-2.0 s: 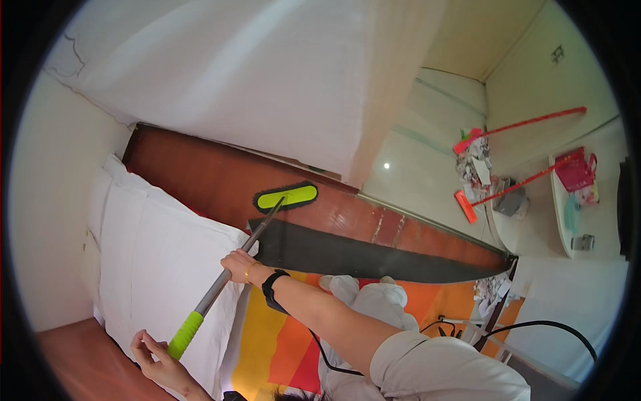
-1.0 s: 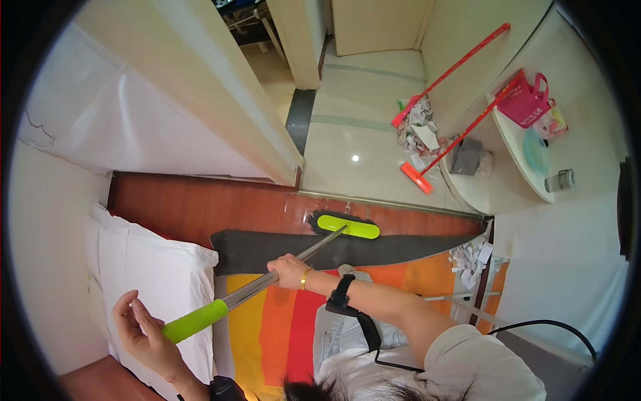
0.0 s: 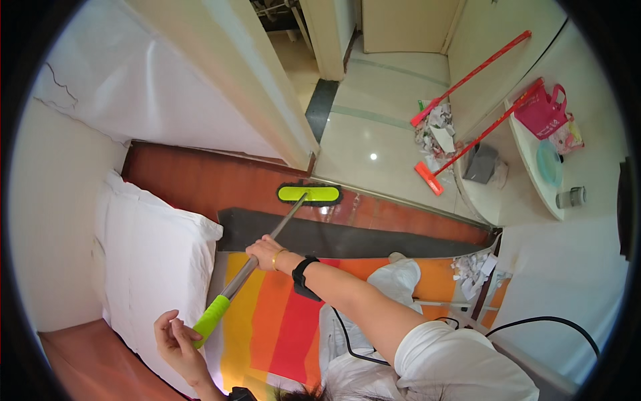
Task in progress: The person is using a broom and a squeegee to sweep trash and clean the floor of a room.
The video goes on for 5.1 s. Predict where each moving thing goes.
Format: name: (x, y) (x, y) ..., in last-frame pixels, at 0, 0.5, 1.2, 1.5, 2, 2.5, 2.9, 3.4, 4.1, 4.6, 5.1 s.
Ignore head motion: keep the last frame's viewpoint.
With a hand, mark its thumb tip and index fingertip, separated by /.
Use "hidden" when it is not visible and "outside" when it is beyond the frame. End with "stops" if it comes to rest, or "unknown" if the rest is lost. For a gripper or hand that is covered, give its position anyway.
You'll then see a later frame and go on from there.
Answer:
lime green flat mop with metal pole: (275, 233) (397, 231) (469, 253) (466, 255) (446, 227) (390, 205) (410, 213) (461, 228) (348, 255) (299, 253) (286, 178)
left hand: (175, 319)/(177, 314) (275, 353)/(271, 334) (453, 252)/(448, 249) (467, 257)/(458, 257) (431, 362)/(407, 354) (436, 355)/(404, 358) (425, 365)/(406, 357) (490, 337)/(460, 327) outside outside (95, 165)/(119, 157)
right hand: (257, 263)/(257, 261) (357, 272)/(361, 267) (459, 256)/(460, 255) (457, 259)/(458, 258) (404, 268)/(408, 263) (355, 252)/(356, 248) (371, 259)/(375, 255) (417, 267)/(421, 261) (320, 293)/(322, 291) (281, 280)/(280, 278) (305, 180)/(306, 175)

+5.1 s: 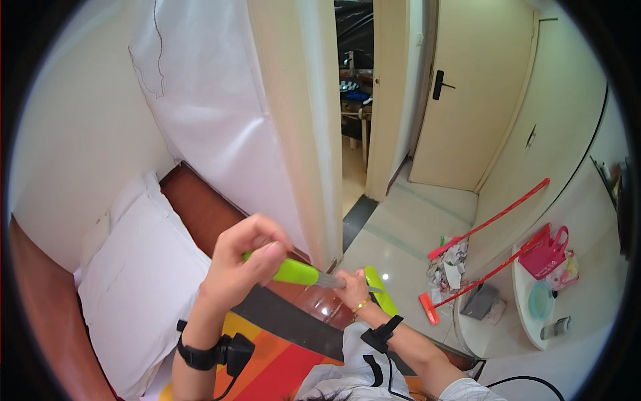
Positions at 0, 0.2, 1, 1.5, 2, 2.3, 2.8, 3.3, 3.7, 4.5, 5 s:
lime green flat mop with metal pole: (330, 282) (353, 229) (350, 187) (346, 177) (353, 172) (344, 132) (362, 168) stops
left hand: (278, 245)/(284, 245) (351, 143)/(351, 148) (314, 109)/(320, 105) (313, 110)/(318, 107) (312, 111)/(317, 108) (316, 109)/(319, 107) (290, 134)/(293, 104) (275, 181)/(284, 156) (313, 134)/(316, 116) (310, 131)/(313, 121) (310, 133)/(314, 122)
right hand: (335, 285)/(338, 282) (358, 232)/(361, 229) (349, 175)/(356, 175) (347, 167)/(354, 165) (351, 161)/(354, 148) (336, 144)/(343, 121) (275, 108)/(292, 83) (279, 112)/(307, 88) (274, 116)/(296, 90) (282, 123)/(298, 100) unknown

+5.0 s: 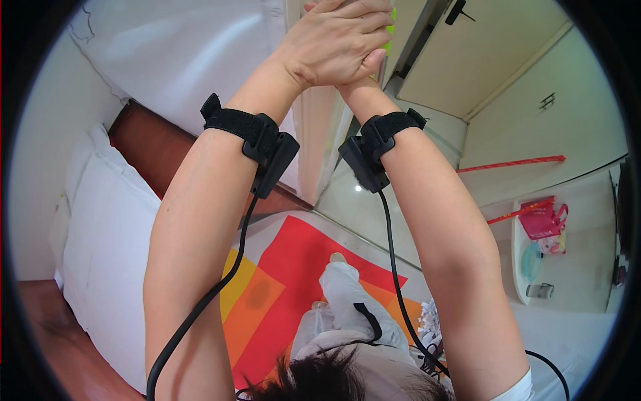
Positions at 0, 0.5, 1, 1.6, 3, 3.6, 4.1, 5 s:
orange squeegee brush with red handle: (501, 218) (501, 218) (501, 218) (501, 218) (438, 255) (304, 310) (299, 291) (238, 234)
left hand: (381, 50)/(387, 30) (383, 53)/(385, 34) (376, 37)/(385, 17) (384, 189)/(388, 173) (311, 350)/(303, 348) (310, 357)/(307, 354) (307, 296)/(297, 290) (289, 253)/(285, 238)

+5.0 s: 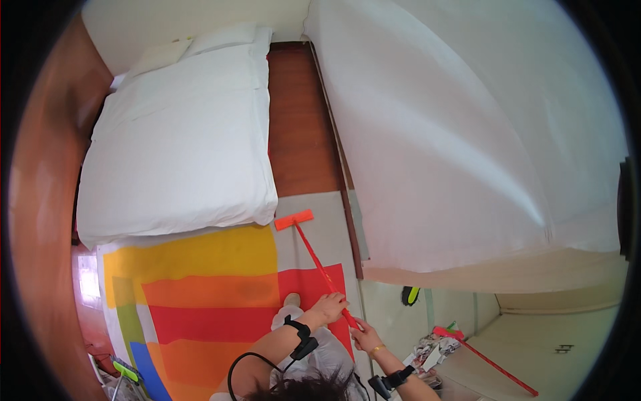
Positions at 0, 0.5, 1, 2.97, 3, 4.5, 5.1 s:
orange squeegee brush with red handle: (322, 271) (331, 310) (323, 275) (341, 352) (338, 346) (296, 347) (292, 389)
left hand: (340, 317)/(347, 304) (343, 350)/(349, 344) (333, 321)/(341, 314) (345, 398)/(349, 396) (344, 394)/(349, 393) (294, 377)/(301, 372) outside
right hand: (350, 331)/(353, 320) (363, 380)/(363, 371) (346, 336)/(348, 330) outside outside outside outside

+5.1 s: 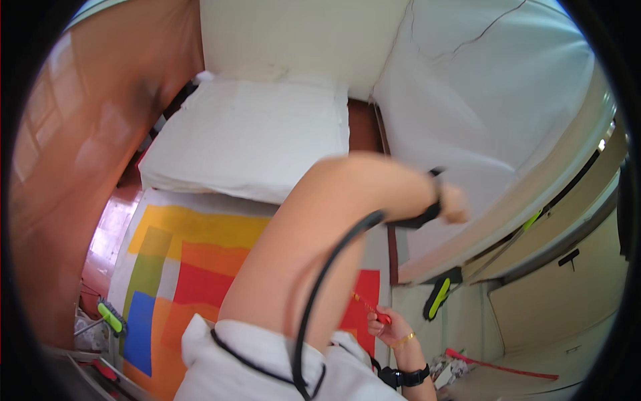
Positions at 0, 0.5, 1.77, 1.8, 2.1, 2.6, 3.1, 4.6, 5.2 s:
orange squeegee brush with red handle: (367, 306) (333, 298) (317, 287) (314, 283) (319, 301) (315, 289) (328, 322) (317, 231) (330, 264)
left hand: (453, 223)/(448, 221) (499, 255)/(493, 253) (315, 335)/(327, 331) (314, 331)/(323, 328) (328, 352)/(328, 348) (317, 343)/(319, 339) (325, 374)/(329, 373) (313, 270)/(315, 269) (323, 313)/(326, 313)
right hand: (380, 306)/(376, 311) (361, 329)/(358, 334) (322, 340)/(319, 342) (321, 333)/(317, 336) (336, 348)/(331, 350) (326, 338)/(322, 339) (335, 374)/(334, 371) (320, 265)/(317, 268) (332, 307)/(326, 311)

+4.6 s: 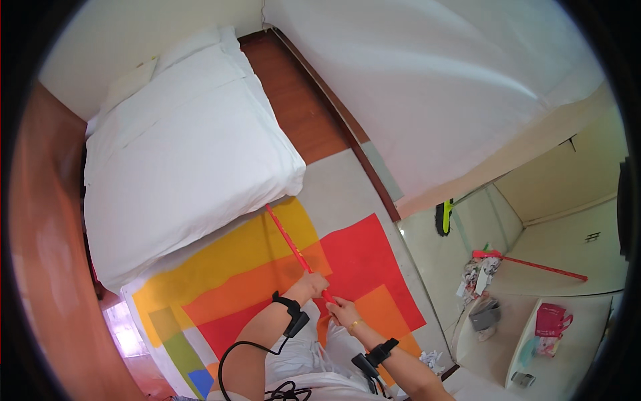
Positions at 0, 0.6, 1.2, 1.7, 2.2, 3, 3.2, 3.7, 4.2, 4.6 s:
orange squeegee brush with red handle: (296, 253) (335, 283) (283, 267) (287, 287) (264, 283) (311, 321) (352, 339) (363, 353) (365, 364) (289, 365)
left hand: (321, 295)/(321, 290) (361, 342)/(363, 338) (322, 311)/(323, 310) (321, 333)/(323, 331) (304, 318)/(304, 318) (342, 357)/(344, 352) (375, 370)/(377, 366) (382, 381)/(384, 377) (384, 383)/(389, 378) (291, 386)/(298, 380)
right hand: (329, 304)/(328, 306) (372, 351)/(367, 355) (332, 322)/(333, 325) (329, 345)/(332, 343) (313, 328)/(316, 326) (346, 367)/(341, 365) (383, 384)/(379, 383) (391, 396)/(389, 394) outside/(388, 400) (298, 388)/(299, 391)

